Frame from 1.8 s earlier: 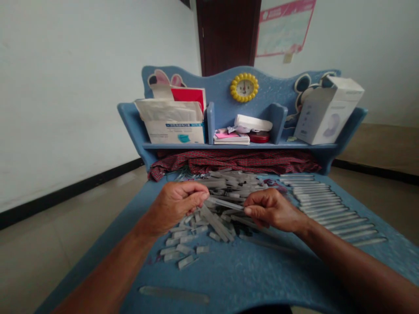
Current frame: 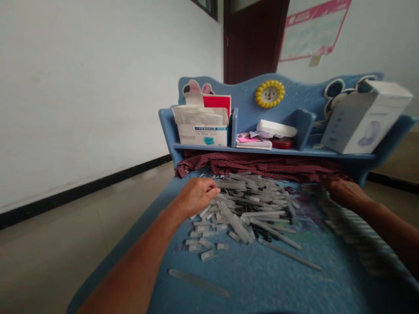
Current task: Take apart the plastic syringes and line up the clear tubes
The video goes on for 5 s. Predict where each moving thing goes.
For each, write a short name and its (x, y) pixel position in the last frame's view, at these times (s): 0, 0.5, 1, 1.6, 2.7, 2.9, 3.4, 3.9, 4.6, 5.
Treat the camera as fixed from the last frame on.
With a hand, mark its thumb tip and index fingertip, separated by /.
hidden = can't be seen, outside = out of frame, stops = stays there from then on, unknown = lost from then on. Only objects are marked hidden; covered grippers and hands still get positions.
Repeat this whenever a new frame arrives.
translucent pen barrel: hidden hidden hidden (220, 211) (220, 196) (222, 196) (219, 179) (217, 184) (220, 187) (224, 191)
left hand: (220, 190)/(218, 195) (216, 208)/(217, 213) (214, 215)/(219, 221) (223, 224)/(231, 225) (228, 206)/(227, 207) (228, 204)/(231, 203) (217, 187)/(223, 179) (221, 193)/(225, 193) (225, 196)/(229, 197) (224, 197)/(227, 198)

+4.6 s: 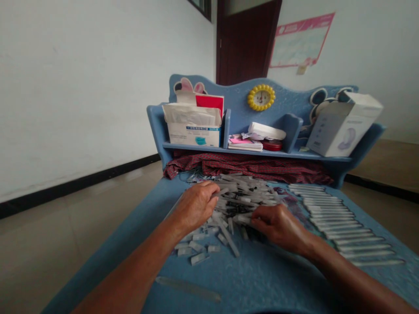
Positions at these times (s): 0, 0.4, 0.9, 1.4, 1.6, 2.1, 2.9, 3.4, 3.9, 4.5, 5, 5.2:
translucent pen barrel: (211, 189) (215, 193) (218, 193) (217, 193) (217, 193) (220, 195) (223, 202) (229, 207) (232, 198) (234, 206) (236, 208) (238, 209)
thin pen refill: hidden hidden hidden hidden (246, 188) (256, 185) (253, 191) (248, 198) hidden hidden hidden hidden
small black pen tip: hidden hidden hidden hidden hidden hidden hidden hidden hidden (256, 230) (255, 210) (253, 202)
left hand: (216, 198)/(220, 199) (215, 199)/(218, 200) (213, 199)/(215, 201) (212, 199)/(215, 201) (212, 199)/(214, 201) (217, 199)/(220, 202) (220, 207)/(224, 209) (225, 213)/(229, 215) (232, 205)/(233, 203) (231, 213)/(234, 214) (232, 215)/(236, 217) (235, 217)/(238, 218)
right hand: (255, 220)/(255, 230) (250, 227)/(253, 235) (254, 191)/(255, 192) (252, 193)/(255, 197) (256, 187)/(257, 193) (274, 178)/(277, 186) (271, 183)/(274, 189) (263, 189)/(266, 198) (265, 231)/(265, 238) (266, 234)/(263, 238) (256, 216)/(258, 215) (256, 206)/(255, 202)

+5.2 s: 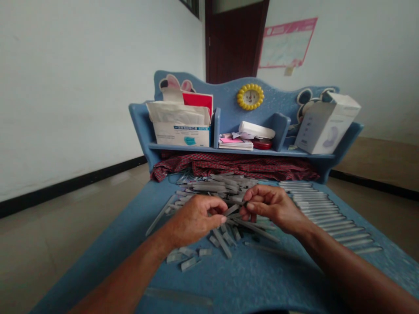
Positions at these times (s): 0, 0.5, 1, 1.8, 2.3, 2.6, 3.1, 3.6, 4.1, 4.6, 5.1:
translucent pen barrel: (229, 211) (230, 214) (230, 216) (233, 217) (234, 218) (234, 218) (237, 217) (243, 220) (271, 263) (262, 260) (261, 252)
small black pen tip: (244, 203) (240, 207) (239, 209) (242, 211) (243, 213) (243, 214) hidden hidden hidden hidden hidden
left hand: (226, 220)/(229, 221) (226, 224)/(231, 224) (227, 226)/(230, 228) (227, 227)/(229, 226) (228, 228)/(230, 229) (228, 229)/(229, 229) (229, 223)/(230, 225) (235, 224)/(235, 229) (226, 235)/(226, 240) (228, 241)/(225, 247) (225, 236)/(231, 237)
right hand: (246, 207)/(246, 203) (242, 211)/(243, 208) (240, 213)/(242, 214) (243, 214)/(247, 221) (242, 213)/(254, 228) (241, 215)/(250, 226) (239, 213)/(253, 226) (243, 225)/(244, 220) (297, 277)/(310, 301) (285, 279)/(291, 296) (282, 265)/(289, 289)

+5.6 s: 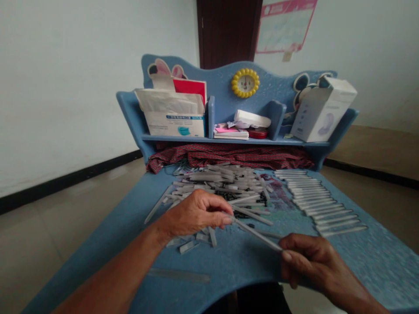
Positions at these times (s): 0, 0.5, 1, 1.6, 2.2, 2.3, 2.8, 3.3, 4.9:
translucent pen barrel: (259, 235) (257, 238) (255, 228) (299, 179) (295, 177) (294, 177) (292, 174) hidden hidden
left hand: (231, 222)/(232, 222) (235, 224)/(233, 232) (236, 214)/(232, 224) (235, 213)/(235, 215) (232, 217)/(234, 219) (232, 217)/(234, 220) (230, 217)/(231, 222) (207, 215)/(208, 221) unknown
right hand: (279, 253)/(282, 268) (279, 251)/(281, 270) (270, 242)/(268, 251) (308, 180)/(306, 185) (317, 183)/(302, 181) (317, 182)/(300, 180) (315, 182)/(299, 178) (269, 208)/(269, 213) (228, 248)/(235, 254)

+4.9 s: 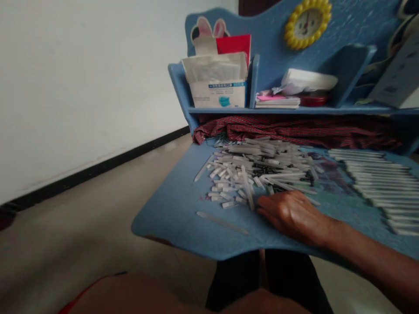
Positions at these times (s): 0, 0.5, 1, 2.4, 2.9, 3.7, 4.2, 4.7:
translucent pen barrel: (223, 223) (223, 223) (230, 190) (214, 129) (220, 133) (227, 136) (239, 145) (240, 146)
thin pen refill: hidden hidden hidden hidden hidden (269, 140) (272, 146) (272, 148)
right hand: (261, 208)/(266, 214) (260, 207)/(265, 211) (279, 183)/(282, 188) (242, 149)/(240, 152) (253, 151)/(254, 151) (294, 142)/(297, 149) (298, 145)/(305, 153) (300, 146)/(306, 153)

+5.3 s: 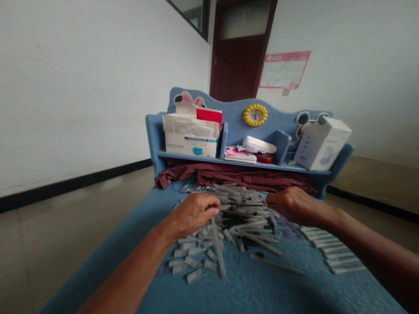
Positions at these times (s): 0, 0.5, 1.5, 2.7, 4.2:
translucent pen barrel: (219, 208) (225, 214) (235, 213) (242, 224) (247, 229)
small black pen tip: (259, 255) (259, 255) (259, 250) (254, 219) (254, 230)
left hand: (216, 210)/(220, 214) (223, 217)/(225, 220) (235, 219)/(236, 217) (240, 231)/(242, 232) (242, 239)/(242, 242)
right hand: (270, 204)/(274, 210) (272, 205)/(274, 212) (266, 250)/(266, 254) (255, 222)/(257, 218) (254, 234)/(258, 245)

